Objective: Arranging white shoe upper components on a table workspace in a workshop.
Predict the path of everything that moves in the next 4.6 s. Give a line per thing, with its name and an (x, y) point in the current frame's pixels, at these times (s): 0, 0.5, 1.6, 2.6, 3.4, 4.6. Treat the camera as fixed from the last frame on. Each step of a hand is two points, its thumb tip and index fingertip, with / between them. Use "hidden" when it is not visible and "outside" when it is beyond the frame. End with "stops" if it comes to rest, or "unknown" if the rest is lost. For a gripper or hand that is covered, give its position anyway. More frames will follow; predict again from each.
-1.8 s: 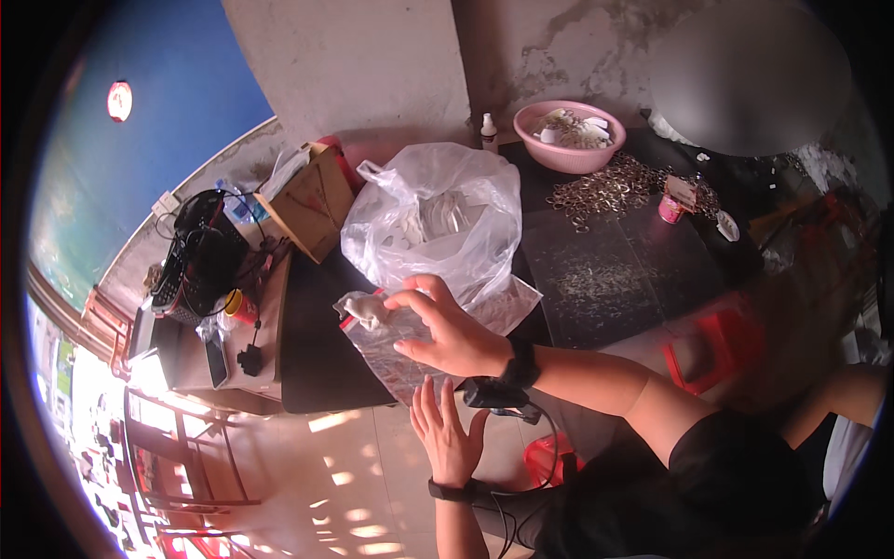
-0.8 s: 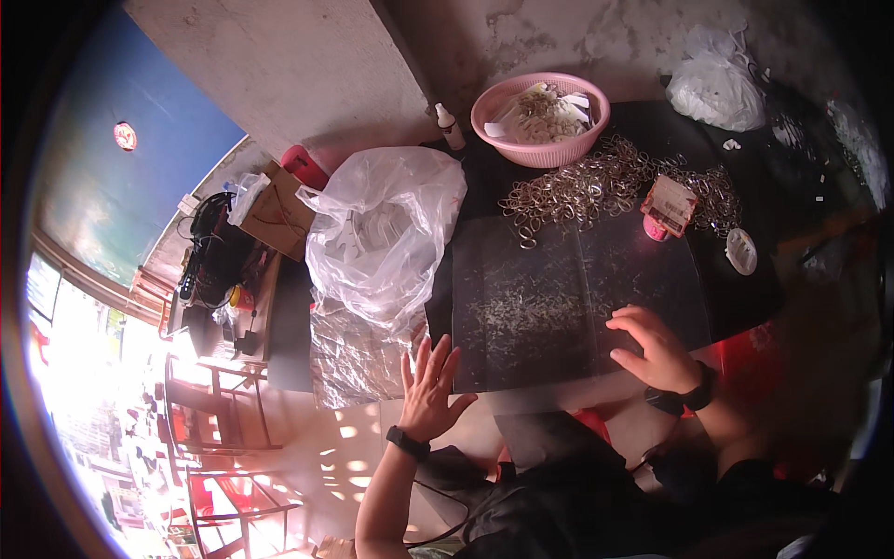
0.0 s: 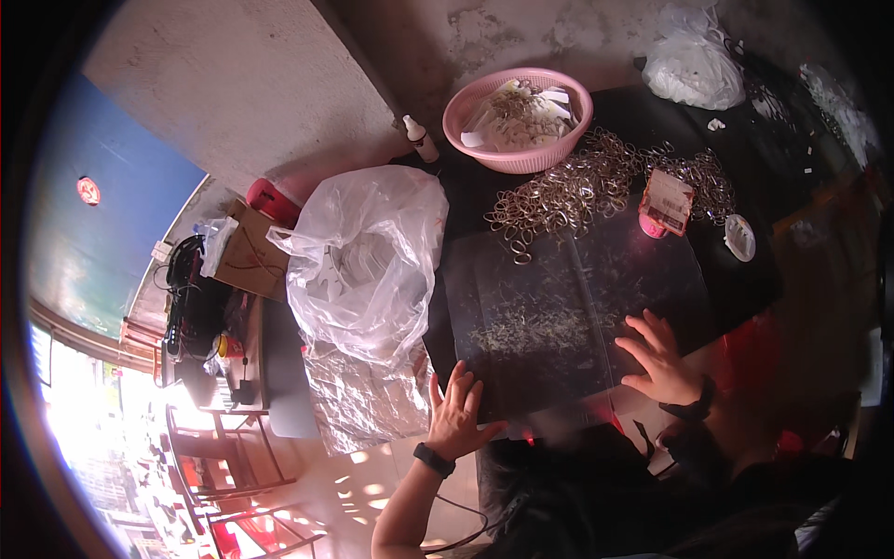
left hand: (503, 425)/(478, 383) (504, 426)/(479, 382) (544, 362)/(521, 325) (512, 325)/(510, 316) (524, 319)/(519, 312) (458, 309)/(450, 287)
right hand: (625, 382)/(619, 340) (508, 386)/(509, 335) (581, 390)/(580, 350) (577, 393)/(576, 353) (588, 393)/(582, 349) (439, 311)/(423, 285)

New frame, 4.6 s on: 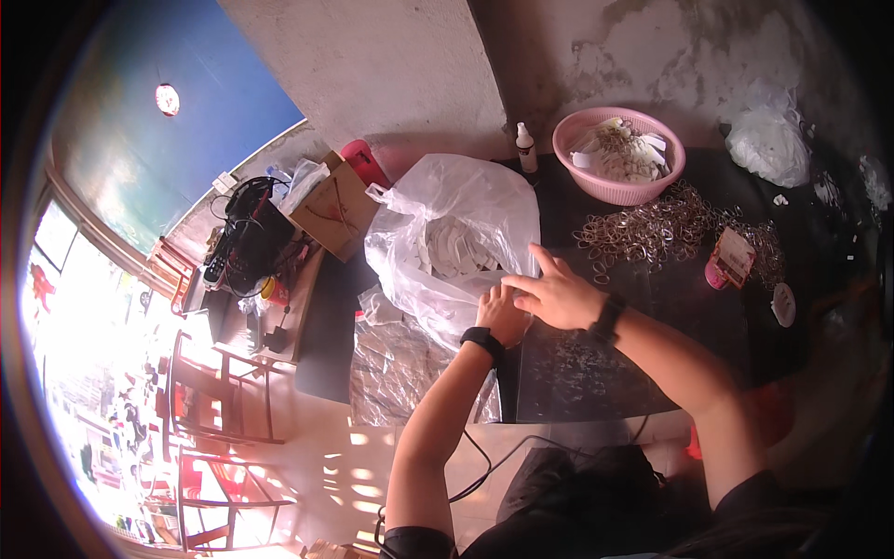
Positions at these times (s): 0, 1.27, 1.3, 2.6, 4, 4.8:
stack of white shoe upper pieces: hidden hidden hidden (714, 303) (597, 427) (599, 399)
left hand: (526, 313)/(524, 291) (461, 245)/(446, 237) (472, 248)/(455, 238) (550, 361)/(540, 344) (567, 454)/(556, 429) (566, 428)/(560, 421)
right hand: (519, 306)/(510, 278) (503, 234)/(496, 214) (507, 234)/(500, 216) (741, 322)/(711, 302) (619, 429)/(625, 419) (630, 432)/(652, 361)

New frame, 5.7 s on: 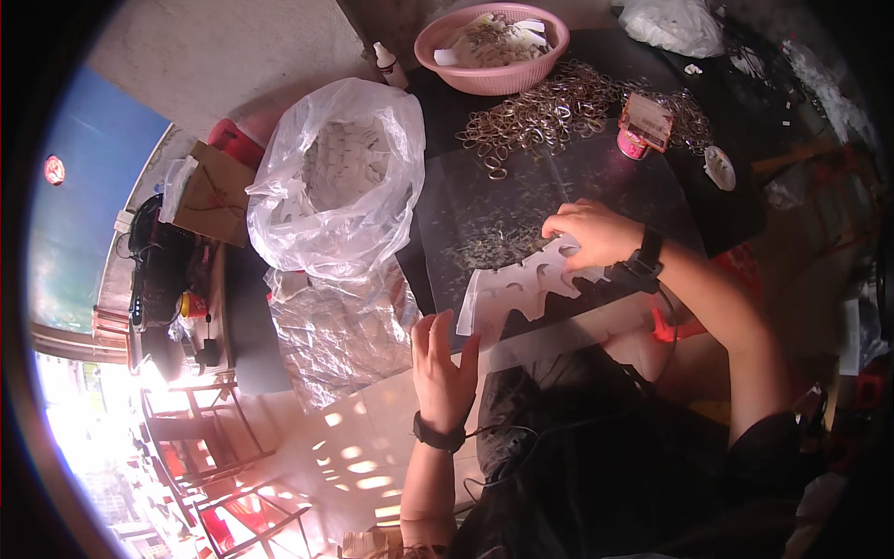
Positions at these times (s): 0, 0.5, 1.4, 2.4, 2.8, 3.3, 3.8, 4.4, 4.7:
left hand: (473, 341)/(445, 314) (486, 295)/(472, 286) (486, 297)/(461, 273) (467, 325)/(473, 321) (459, 335)/(457, 330) (475, 309)/(472, 309) (477, 303)/(467, 304) (480, 311)/(467, 302) (482, 306)/(467, 297)
right hand: (568, 274)/(550, 236) (564, 264)/(553, 234) (561, 270)/(545, 270) (601, 267)/(601, 271) (585, 289)/(581, 275) (582, 272)/(579, 270) (577, 259)/(581, 249) (559, 241)/(566, 233) (557, 237)/(565, 224)

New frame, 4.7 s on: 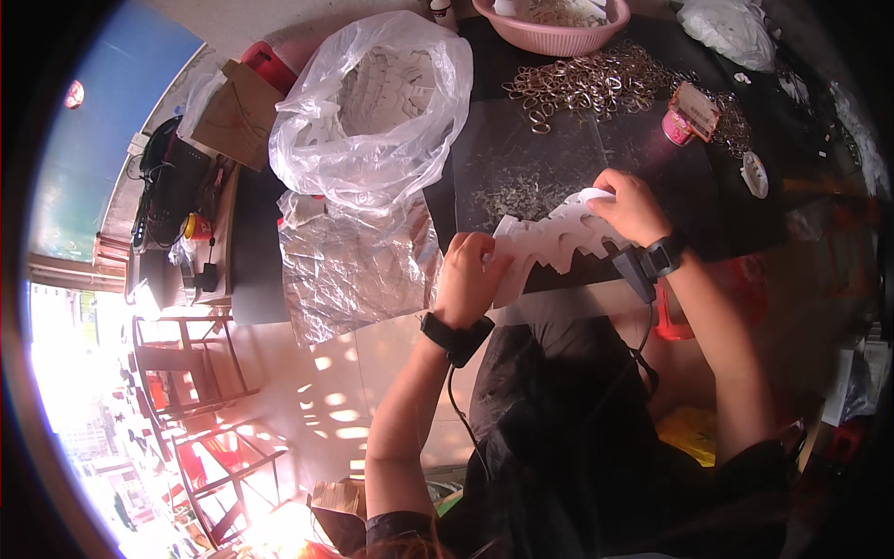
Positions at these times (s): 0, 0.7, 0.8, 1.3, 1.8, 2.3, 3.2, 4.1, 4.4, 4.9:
stack of white shoe upper pieces: (550, 239) (609, 253) stops
left hand: (506, 257)/(491, 245) (500, 158)/(492, 157) (504, 114)/(498, 114) (435, 88)/(418, 91) (392, 137)/(384, 129) (387, 170)/(384, 152) (506, 352)/(530, 318) (534, 305)/(534, 233) (521, 286)/(530, 255) (431, 210)/(436, 206)
right hand: (591, 202)/(600, 191) (586, 121)/(561, 111) (530, 108)/(519, 99) (411, 223)/(407, 138) (397, 251)/(388, 196) (395, 258)/(384, 209) (400, 228)/(384, 175) (414, 183)/(425, 173) (402, 271)/(401, 248) (434, 248)/(435, 246)

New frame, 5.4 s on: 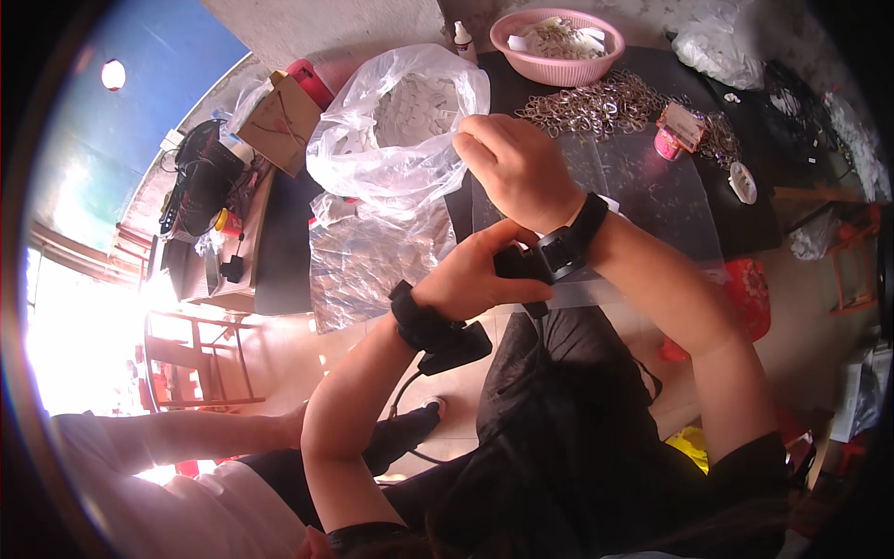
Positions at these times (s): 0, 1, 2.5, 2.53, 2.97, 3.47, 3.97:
left hand: (546, 294)/(542, 249) (504, 319)/(539, 271) (493, 152)/(491, 149) (486, 145)/(489, 142) (457, 131)/(474, 137) (483, 125)/(490, 139) (480, 173)/(481, 173)
right hand: (468, 159)/(470, 151) (534, 298)/(504, 211) (337, 422)/(310, 416) (338, 420)/(311, 413) (444, 428)/(433, 431) (521, 396)/(510, 393) (508, 249)/(504, 234)

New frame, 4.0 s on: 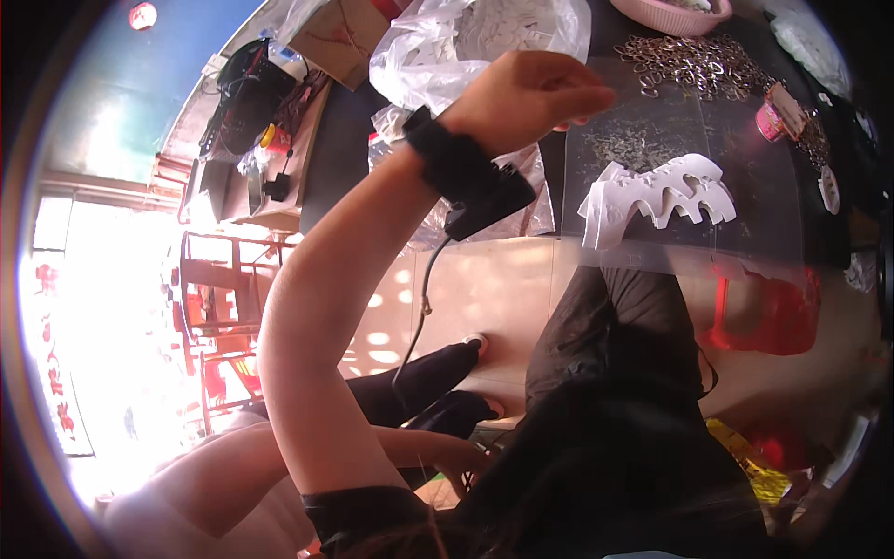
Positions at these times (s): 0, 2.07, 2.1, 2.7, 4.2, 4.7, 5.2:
left hand: (604, 100)/(598, 101) (537, 141)/(551, 142) (535, 144)/(548, 144) (637, 334)/(651, 329) (726, 347)/(745, 301) (751, 320)/(760, 314) (751, 287)/(755, 246)

